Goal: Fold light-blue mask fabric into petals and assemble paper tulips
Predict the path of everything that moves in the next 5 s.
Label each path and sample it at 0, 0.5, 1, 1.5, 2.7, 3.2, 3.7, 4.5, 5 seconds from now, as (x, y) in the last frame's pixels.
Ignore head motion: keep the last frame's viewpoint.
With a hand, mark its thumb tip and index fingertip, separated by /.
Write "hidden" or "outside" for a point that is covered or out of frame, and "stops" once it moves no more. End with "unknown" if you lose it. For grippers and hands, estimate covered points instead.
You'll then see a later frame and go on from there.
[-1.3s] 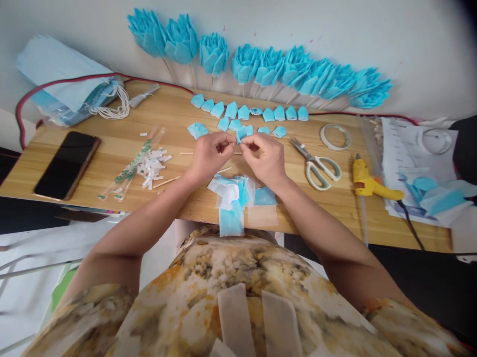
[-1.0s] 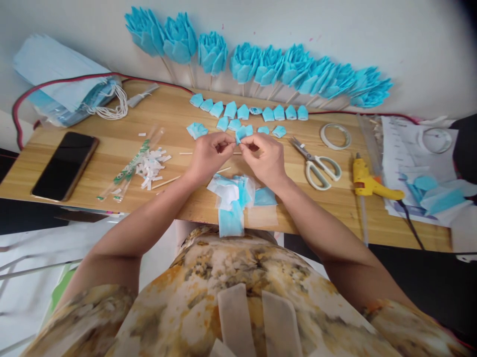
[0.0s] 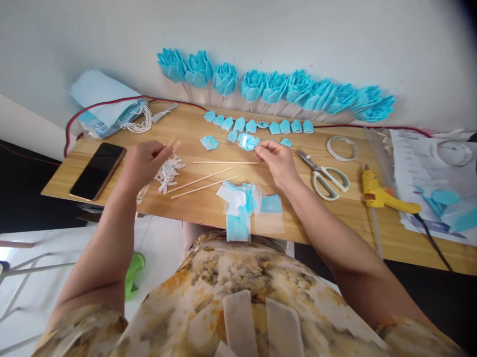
light-blue fabric petal cluster with tape: (249, 142) (240, 151) (244, 147) (250, 142) (251, 149) (250, 149) (243, 149) (240, 154) (238, 158)
left hand: (172, 149)/(167, 159) (197, 148)/(200, 145) (236, 146)/(228, 154) (236, 143)/(233, 150) (239, 157)/(244, 157) (240, 154)/(240, 159) (167, 148)/(168, 154) (223, 160)/(227, 158) (233, 164)/(226, 171)
right hand: (255, 148)/(257, 153) (248, 155)/(250, 160) (256, 147)/(250, 154) (252, 150)/(256, 159) (249, 158)/(252, 164) (249, 159)/(252, 164) (248, 157)/(254, 164) (242, 162)/(245, 168) (251, 153)/(243, 156)

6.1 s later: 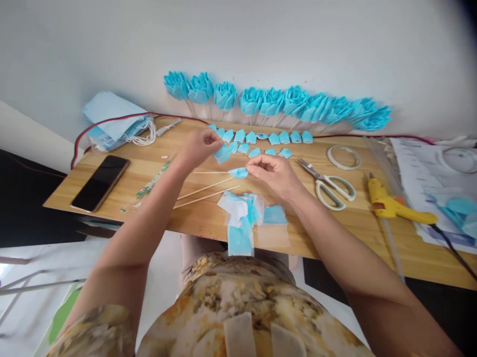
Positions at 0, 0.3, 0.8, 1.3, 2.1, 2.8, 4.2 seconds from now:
light-blue folded fabric petal cluster: (222, 154) (231, 162) (236, 164) (238, 165) (238, 163) (242, 158) (238, 160)
left hand: (221, 143)/(217, 146) (231, 152)/(226, 154) (235, 156)/(231, 159) (245, 158)/(240, 153) (246, 171)/(247, 149) (240, 172)/(238, 148) (239, 171)/(234, 152)
right hand: (246, 169)/(247, 171) (245, 171)/(246, 173) (246, 168)/(246, 169) (247, 167)/(248, 169) (245, 170)/(245, 154) (251, 163)/(245, 148) (250, 166)/(245, 145)

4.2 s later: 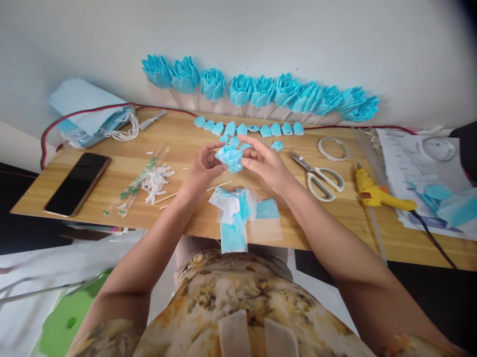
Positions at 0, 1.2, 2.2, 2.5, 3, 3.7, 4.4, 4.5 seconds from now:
light-blue fabric petal cluster with tape: (234, 164) (235, 163) (232, 162) (230, 159) (217, 150) (227, 156) (232, 165) (233, 165)
light-blue folded fabric petal cluster: (228, 155) (230, 154) (227, 153) (224, 150) (208, 143) (219, 148) (227, 157) (227, 157)
thin wooden stick: (216, 170) (216, 170) (216, 170) (216, 170) (216, 170) (244, 119) (231, 148) (232, 150)
left hand: (229, 166)/(224, 146) (233, 168)/(227, 148) (229, 165)/(222, 149) (226, 163)/(219, 148) (210, 154)/(200, 137) (218, 160)/(213, 139) (226, 163)/(228, 146) (223, 161)/(227, 144)
right hand: (240, 161)/(235, 138) (239, 162)/(233, 144) (239, 159)/(233, 144) (239, 155)/(240, 140) (234, 167)/(231, 166) (264, 150)/(259, 146) (244, 166)/(242, 167) (245, 166)/(243, 168)

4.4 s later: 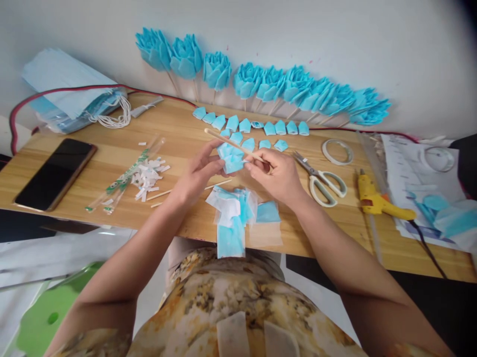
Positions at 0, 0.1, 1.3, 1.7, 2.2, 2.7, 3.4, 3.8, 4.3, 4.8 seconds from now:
thin wooden stick: (235, 145) (235, 147) (235, 156) (241, 142) (242, 171) (233, 174) (243, 153) (242, 151) (255, 133) (223, 185)
right hand: (247, 164)/(244, 166) (247, 165)/(245, 167) (245, 168)/(242, 168) (246, 167)/(248, 173) (252, 168)/(245, 165) (247, 167)/(239, 161) (246, 166)/(244, 168) (246, 167)/(245, 171) (251, 160)/(253, 164) (243, 168)/(235, 167)

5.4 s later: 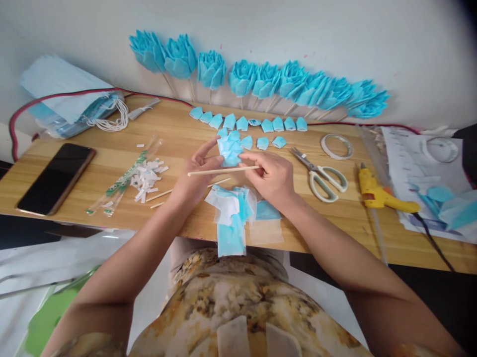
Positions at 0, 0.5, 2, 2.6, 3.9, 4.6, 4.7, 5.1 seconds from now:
light-blue fabric petal cluster with tape: (232, 158) (235, 157) (229, 156) (216, 147) stops
light-blue folded fabric petal cluster: (228, 147) (231, 147) (225, 146) (212, 137) stops
thin wooden stick: (224, 171) (219, 176) (238, 128) (247, 147) (246, 158) (244, 152) stops
left hand: (226, 156)/(223, 137) (229, 159)/(224, 138) (221, 154)/(217, 137) (207, 148)/(204, 132) stops
right hand: (242, 163)/(237, 159) (247, 167)/(238, 169) (252, 151)/(249, 154) (274, 150)/(269, 154) (268, 157)/(276, 169) (268, 152)/(274, 166) (268, 153)/(273, 166) (269, 154)/(279, 168)

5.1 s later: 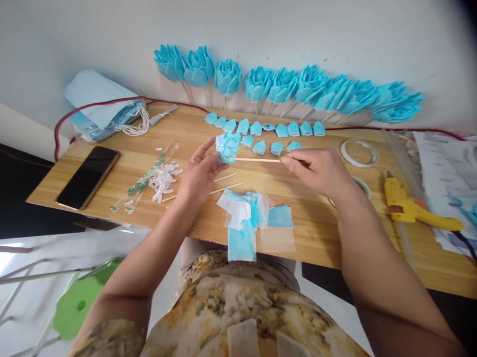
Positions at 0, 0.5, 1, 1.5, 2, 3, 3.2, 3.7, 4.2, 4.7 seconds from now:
thin wooden stick: (259, 160) (262, 157) (260, 160) (259, 159) (258, 162) (277, 183) stops
right hand: (283, 160)/(293, 174) (285, 158)/(302, 172) (285, 160)/(300, 173) (285, 160)/(295, 173) (281, 162)/(292, 174) (243, 165)/(238, 168) (240, 163)/(234, 165) (244, 159)/(236, 160) (237, 162)/(234, 165) (238, 158)/(238, 167)

